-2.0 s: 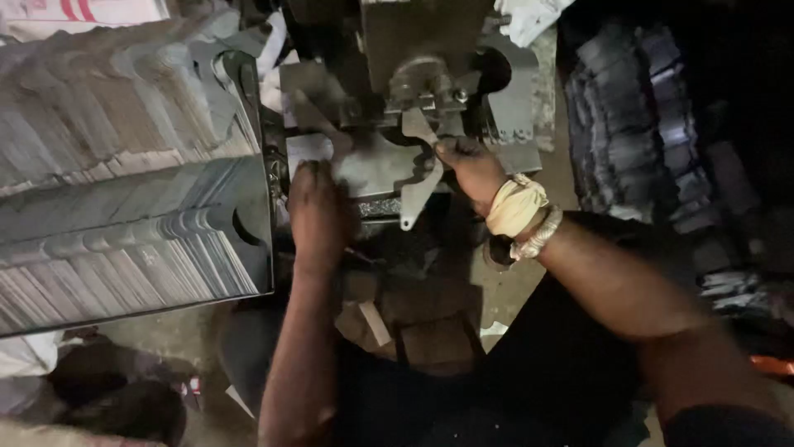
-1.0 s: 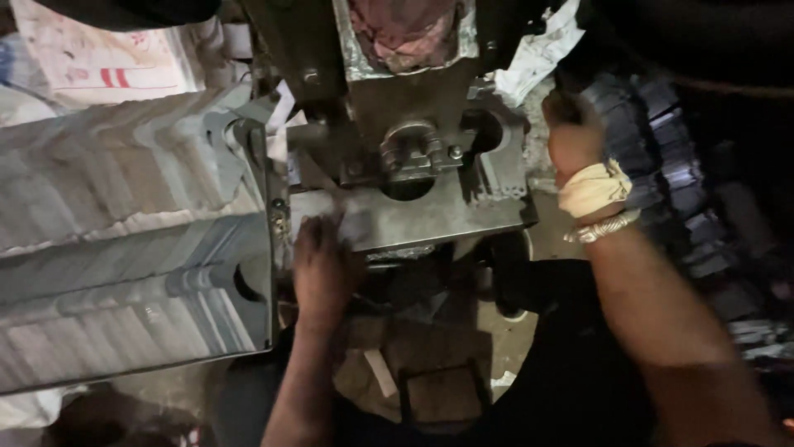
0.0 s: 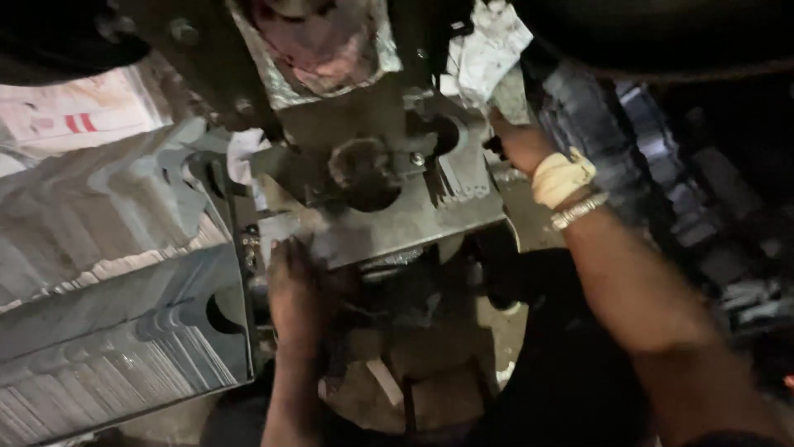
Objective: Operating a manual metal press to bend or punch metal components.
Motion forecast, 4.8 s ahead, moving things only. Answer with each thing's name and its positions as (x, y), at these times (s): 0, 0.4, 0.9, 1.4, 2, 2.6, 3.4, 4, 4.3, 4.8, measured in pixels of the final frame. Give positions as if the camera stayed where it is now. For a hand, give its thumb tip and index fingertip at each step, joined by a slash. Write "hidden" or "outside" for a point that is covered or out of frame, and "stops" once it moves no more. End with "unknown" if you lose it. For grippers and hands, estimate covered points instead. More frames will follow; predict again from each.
stack of punched metal plates: (462, 155) (462, 155) (462, 155) (477, 161) (490, 176) (438, 185) (422, 191) (438, 194) stops
left hand: (316, 263)/(294, 238) (319, 260)/(295, 231) (376, 276)/(367, 255) (486, 178)/(475, 144) (475, 182)/(463, 130) (409, 193)/(383, 145) (422, 150)/(410, 146) (429, 159)/(422, 152) (422, 160)/(422, 156) (409, 162)/(400, 155)
right hand: (501, 119)/(507, 131) (498, 129)/(493, 108) (482, 106)/(467, 119) (486, 118)/(455, 146) (494, 129)/(469, 140) (439, 153)/(439, 142) (442, 151)/(434, 130) (445, 182)/(436, 136) (434, 185)/(433, 140) (427, 179)/(431, 142)

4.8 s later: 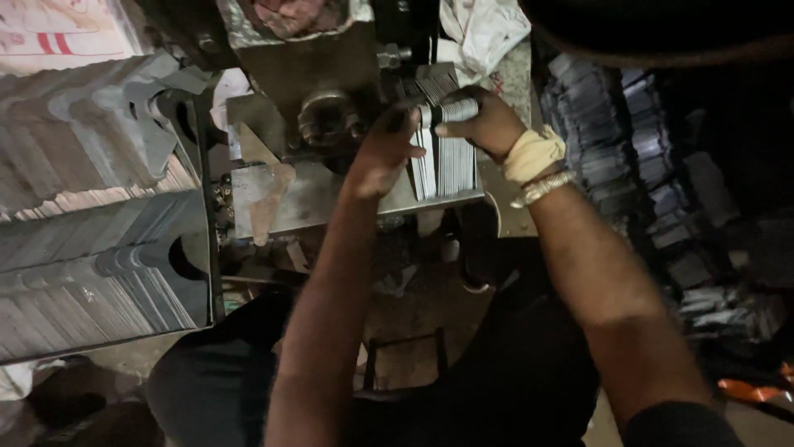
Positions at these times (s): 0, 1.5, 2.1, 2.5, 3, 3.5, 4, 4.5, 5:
stack of punched metal plates: (444, 137) (446, 134) (448, 129) (437, 133) (453, 123) (452, 121) (446, 125) (449, 124) (452, 122)
left hand: (420, 113)/(411, 108) (424, 124)/(406, 95) (428, 157)/(403, 133) (399, 293)/(399, 279) (410, 315)/(401, 284) (406, 318)/(401, 291) (393, 333)/(403, 303) (409, 314)/(405, 292) (392, 339)/(411, 289)
right hand: (436, 131)/(444, 95) (420, 128)/(454, 83) (424, 129)/(466, 114) (413, 141)/(466, 117) (423, 123)/(470, 116) (431, 127)/(475, 109) (421, 119)/(474, 102) (426, 125)/(474, 98) (428, 124)/(475, 100)

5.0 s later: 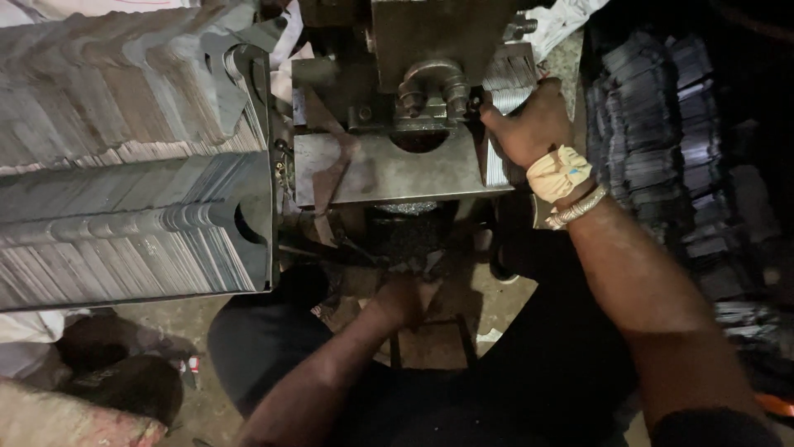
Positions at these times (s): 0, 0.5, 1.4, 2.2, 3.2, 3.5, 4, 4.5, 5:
stack of punched metal plates: (507, 112) (514, 114) (489, 113) (509, 105) (512, 105) (510, 103) (512, 97) (513, 103) (512, 106)
left hand: (418, 326)/(440, 278) (429, 314)/(440, 285) (436, 317)/(439, 279) (454, 299)/(451, 269) (442, 307)/(439, 277) (438, 310)/(441, 278) (448, 324)/(444, 299) (448, 311)/(442, 285) (452, 313)/(447, 288)
right hand: (484, 113)/(536, 90) (489, 117)/(547, 99) (468, 123)/(521, 91) (486, 109)/(534, 87) (491, 105)/(546, 87) (488, 102)/(542, 87) (492, 97)/(543, 77) (489, 98)/(539, 83) (491, 105)/(547, 86)

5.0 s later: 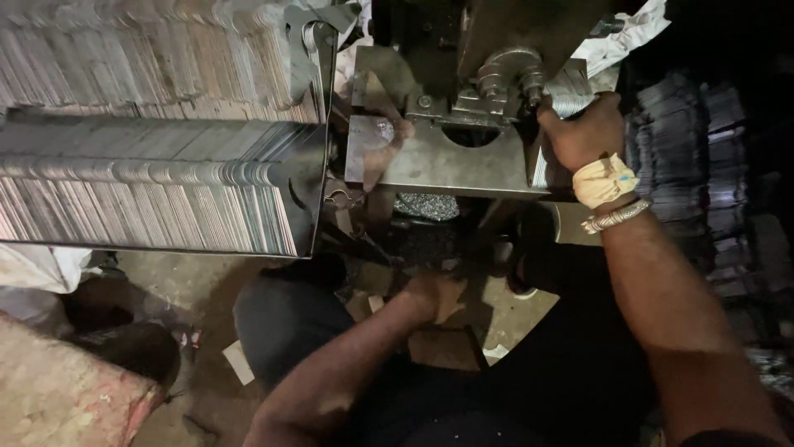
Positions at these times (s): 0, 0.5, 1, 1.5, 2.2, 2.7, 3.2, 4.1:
left hand: (464, 308)/(462, 284) (463, 313)/(462, 288) (458, 312)/(453, 287) (454, 310)/(448, 294) (448, 310)/(448, 301) (448, 302)/(440, 303) (453, 317)/(443, 324) (451, 321)/(448, 318)
right hand: (541, 110)/(597, 101) (538, 113)/(596, 109) (533, 109)/(587, 102) (535, 107)/(582, 88) (533, 115)/(590, 103) (521, 105)/(576, 75) (536, 121)/(595, 105) (532, 126)/(589, 112)

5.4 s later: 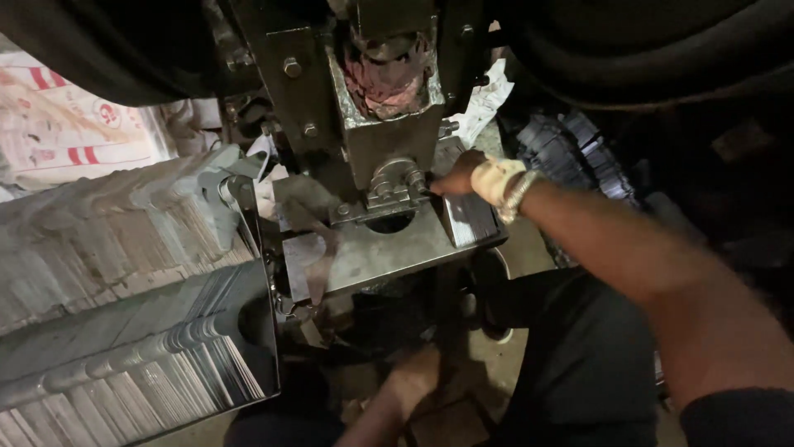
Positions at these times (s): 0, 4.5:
left hand: (434, 359)/(439, 355) (267, 314)/(253, 286)
right hand: (435, 191)/(461, 178) (533, 230)/(526, 203)

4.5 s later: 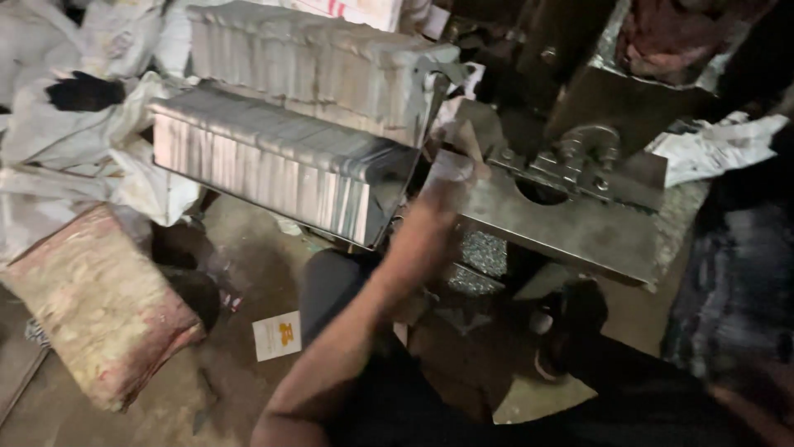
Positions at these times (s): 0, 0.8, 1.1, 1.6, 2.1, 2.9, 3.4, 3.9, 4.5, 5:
bundle of metal blanks: (378, 192) (424, 193) (425, 192) (416, 192) (455, 196) (541, 258) (564, 276) (540, 251) (528, 251) (479, 180)
left hand: (461, 231)/(471, 204) (428, 194)/(414, 171) (433, 199)/(402, 157) (425, 200)/(399, 178) (464, 220)/(431, 181) (560, 278)/(536, 234) (568, 287)/(574, 257) (549, 263)/(553, 248) (529, 277)/(518, 244) (500, 186)/(503, 162)
right hand: (741, 377)/(757, 347) (545, 374)/(549, 338) (546, 376)/(546, 342) (555, 374)/(554, 344) (531, 352)/(527, 313) (564, 325)/(556, 324) (543, 332)/(545, 319) (517, 307)/(522, 284) (510, 329)/(520, 286) (517, 348)/(531, 291)

